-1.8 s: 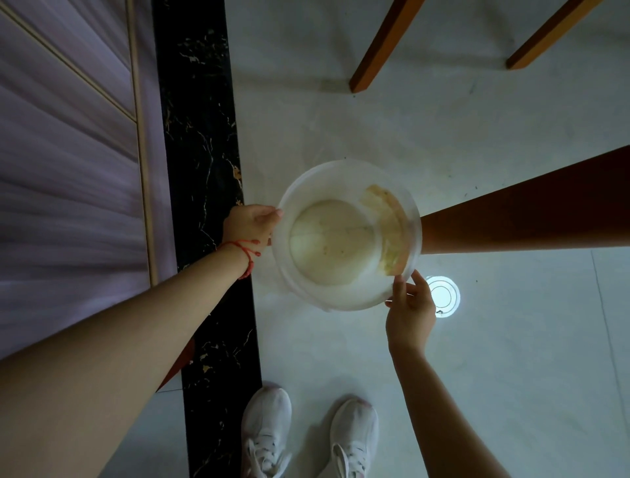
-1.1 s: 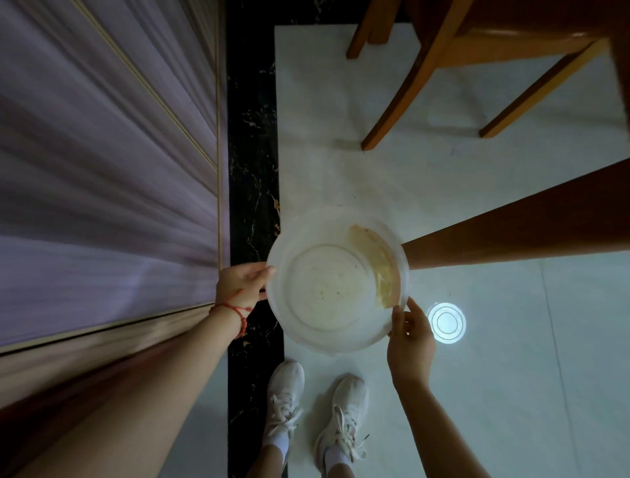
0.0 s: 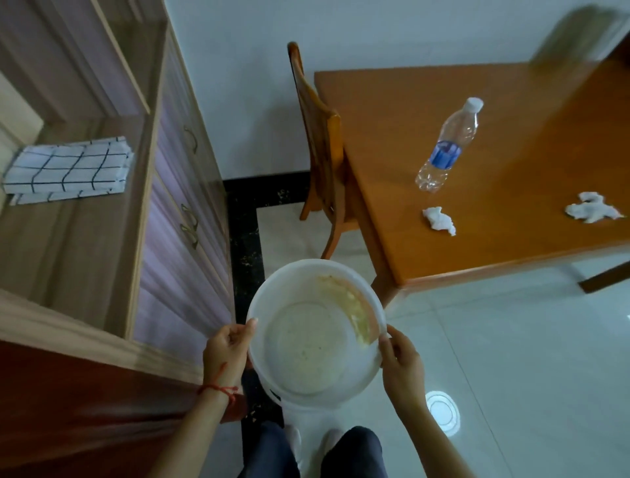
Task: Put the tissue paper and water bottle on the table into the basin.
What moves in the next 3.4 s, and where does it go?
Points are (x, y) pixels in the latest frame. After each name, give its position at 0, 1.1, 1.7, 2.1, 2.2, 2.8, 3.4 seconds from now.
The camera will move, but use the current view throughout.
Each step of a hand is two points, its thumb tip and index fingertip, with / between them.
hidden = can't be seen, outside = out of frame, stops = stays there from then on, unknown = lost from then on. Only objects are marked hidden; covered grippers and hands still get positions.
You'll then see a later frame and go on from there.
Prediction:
translucent plastic basin: (316, 333) (485, 387) (496, 359) (513, 357) (521, 356) (513, 344) (506, 322)
left hand: (255, 317)/(253, 332) (412, 376)/(413, 393) (434, 359)/(434, 374) (460, 380)/(459, 390) (471, 387)/(478, 396) (478, 384)/(483, 394) (490, 371)/(485, 382)
right hand: (381, 333)/(375, 325) (555, 375)/(535, 362) (553, 340)/(536, 331) (547, 317)/(529, 310) (549, 312)/(528, 307) (528, 293)/(510, 293) (507, 272)/(490, 273)

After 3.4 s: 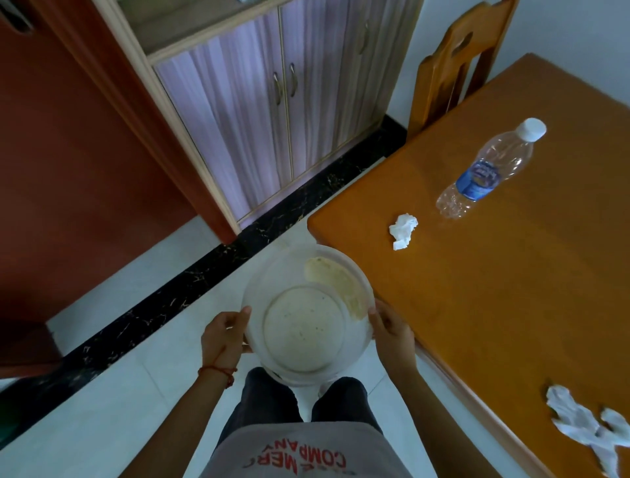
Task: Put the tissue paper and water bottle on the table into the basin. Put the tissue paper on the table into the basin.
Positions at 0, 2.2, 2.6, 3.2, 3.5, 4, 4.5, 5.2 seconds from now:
translucent plastic basin: (308, 315) (310, 318) (310, 318) (310, 317) (309, 320) (309, 330) (306, 349) (337, 439)
clear water bottle with blue label: (484, 174) (484, 174) (484, 174) (358, 225) (303, 310) (308, 325) (305, 339) (338, 401)
crumpled white tissue: (403, 231) (323, 334) (322, 333) (324, 333) (323, 335) (326, 342) (325, 357) (343, 427)
left hand: (249, 306)/(248, 317) (247, 311)/(252, 326) (248, 310)/(252, 324) (246, 311)/(250, 323) (246, 311)/(250, 323) (246, 322)/(250, 333) (241, 335)/(246, 349) (298, 375)/(286, 390)
right hand: (371, 306)/(365, 297) (474, 188)/(509, 182) unknown

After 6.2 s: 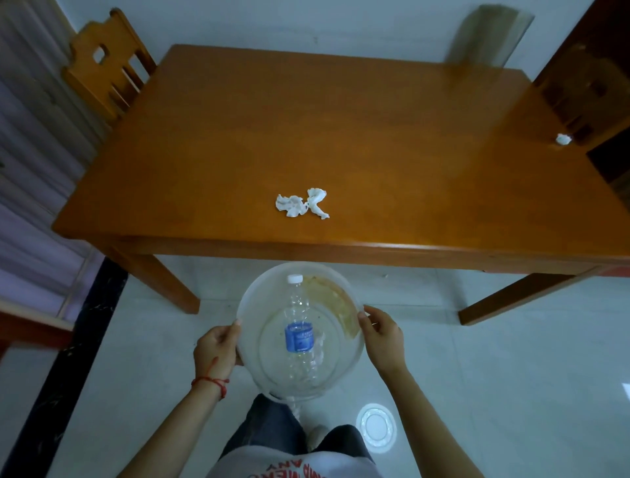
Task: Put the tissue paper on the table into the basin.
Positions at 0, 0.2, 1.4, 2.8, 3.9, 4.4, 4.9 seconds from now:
translucent plastic basin: (300, 330) (304, 319) (309, 297) (310, 297) (309, 295) (307, 305) (325, 326)
clear water bottle with blue label: (299, 331) (303, 322) (306, 297) (306, 299) (306, 297) (306, 307) (322, 328)
crumpled white tissue: (319, 346) (321, 334) (325, 305) (328, 308) (324, 302) (322, 317) (335, 345)
long twisted white tissue: (317, 203) (317, 203) (313, 201) (335, 309) hidden hidden (354, 329)
wide crumpled white tissue: (291, 205) (291, 205) (291, 205) (291, 205) (292, 253) (277, 316) (291, 323)
left hand: (241, 319)/(244, 333) (248, 308)/(250, 320) (251, 301)/(259, 313) (252, 302)/(260, 315) (256, 293)/(261, 312) (252, 301)/(257, 310) (275, 299)/(274, 314)
right hand: (362, 311)/(358, 305) (362, 299)/(357, 296) (309, 205)/(309, 188) (299, 224)/(301, 207) (293, 258)/(289, 248) (329, 276)/(332, 263) (382, 320)/(382, 315)

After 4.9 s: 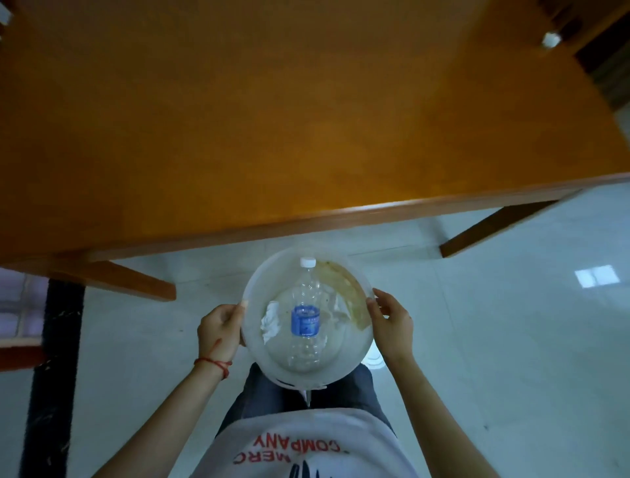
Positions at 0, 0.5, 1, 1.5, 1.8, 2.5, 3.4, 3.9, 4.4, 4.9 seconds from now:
translucent plastic basin: (308, 317) (387, 361) (482, 453) outside outside outside outside outside outside outside
clear water bottle with blue label: (306, 315) (387, 357) (484, 448) outside outside outside outside outside outside outside
crumpled white tissue: (323, 336) (397, 385) outside outside outside outside outside outside outside outside
long twisted white tissue: (341, 309) (424, 369) outside outside outside outside outside outside outside outside
wide crumpled white tissue: (270, 321) (352, 344) (455, 412) (529, 441) (617, 454) outside outside outside outside outside
left hand: (245, 300)/(248, 317) (336, 312)/(330, 326) (452, 367)/(438, 378) (542, 399)/(529, 407) (625, 412)/(612, 419) outside outside outside outside outside
right hand: (370, 297)/(369, 289) (460, 376)/(456, 367) outside outside outside outside outside outside outside outside

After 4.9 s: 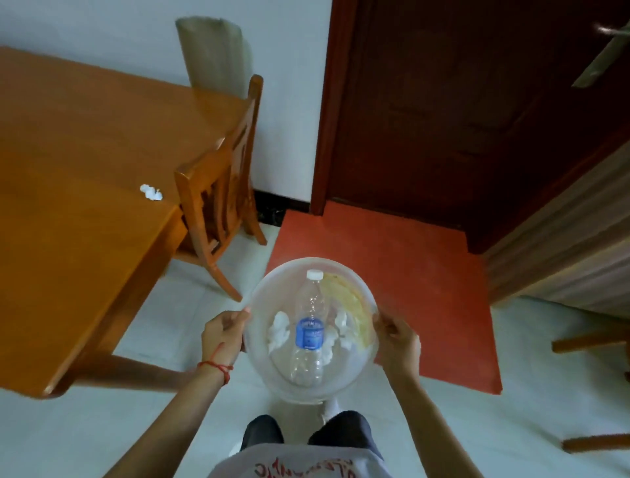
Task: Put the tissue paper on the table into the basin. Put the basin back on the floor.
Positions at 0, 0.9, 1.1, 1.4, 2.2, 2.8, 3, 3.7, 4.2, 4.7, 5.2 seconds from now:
translucent plastic basin: (311, 330) (232, 269) (222, 264) (214, 256) (208, 253) (208, 254) (209, 253) (209, 251) (209, 252) (206, 261) (212, 281)
clear water bottle with blue label: (310, 328) (231, 270) (220, 265) (212, 257) (206, 254) (205, 256) (205, 255) (204, 254) (205, 254) (204, 263) (211, 282)
crumpled white tissue: (328, 347) (253, 275) (242, 268) (235, 259) (228, 251) (228, 252) (226, 252) (225, 249) (226, 250) (226, 257) (232, 271)
long twisted white tissue: (345, 329) (257, 254) (245, 247) (234, 237) (224, 232) (223, 234) (221, 234) (218, 232) (219, 232) (216, 239) (218, 255)
wide crumpled white tissue: (279, 331) (206, 287) (197, 283) (192, 277) (190, 274) (188, 278) (188, 279) (188, 277) (189, 277) (192, 287) (210, 307)
small white tissue wad: (151, 192) (151, 192) (151, 192) (151, 192) (151, 192) (151, 192) (151, 192) (153, 190) (130, 190) hidden hidden
left hand: (251, 305)/(251, 322) (164, 281)/(179, 294) (156, 278)/(171, 290) (152, 278)/(168, 289) (149, 281)/(166, 289) (149, 286)/(164, 292) (149, 287)/(163, 294) (155, 289)/(171, 292) (154, 290)/(170, 290) (154, 304)/(172, 303) (171, 332)/(191, 337)
right hand: (375, 317)/(372, 309) (274, 232)/(268, 228) (261, 225)/(255, 221) (245, 215)/(239, 213) (230, 193)/(224, 187) (147, 135)/(143, 130) (140, 164)/(130, 156) (154, 195)/(143, 195) (133, 200)/(113, 193) (199, 205)/(189, 201) (219, 232)/(211, 232)

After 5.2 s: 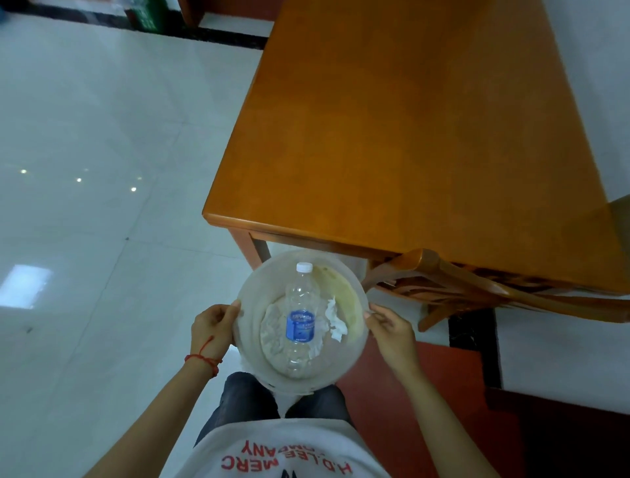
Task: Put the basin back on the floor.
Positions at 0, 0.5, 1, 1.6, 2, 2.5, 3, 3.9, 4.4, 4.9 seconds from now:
translucent plastic basin: (301, 321) (211, 338) (66, 370) outside outside outside (42, 81) outside outside outside
clear water bottle with blue label: (300, 320) (211, 334) (64, 367) outside outside outside (41, 81) outside outside outside
crumpled white tissue: (317, 342) (232, 351) (90, 375) (3, 336) outside (8, 159) (47, 91) outside outside outside
long twisted white tissue: (335, 320) (246, 325) (100, 344) (7, 308) outside (23, 140) (63, 77) outside outside outside
wide crumpled white tissue: (271, 328) (183, 349) (32, 393) outside outside outside (18, 83) outside outside outside
left hand: (240, 298)/(242, 315) (139, 332)/(152, 342) outside/(1, 400) outside outside outside outside/(4, 81) outside outside outside
right hand: (364, 314)/(366, 302) (272, 312)/(276, 299) (125, 323)/(133, 310) (33, 281)/(39, 274) (14, 200)/(24, 196) (49, 131)/(60, 131) (86, 74)/(96, 75) outside outside outside

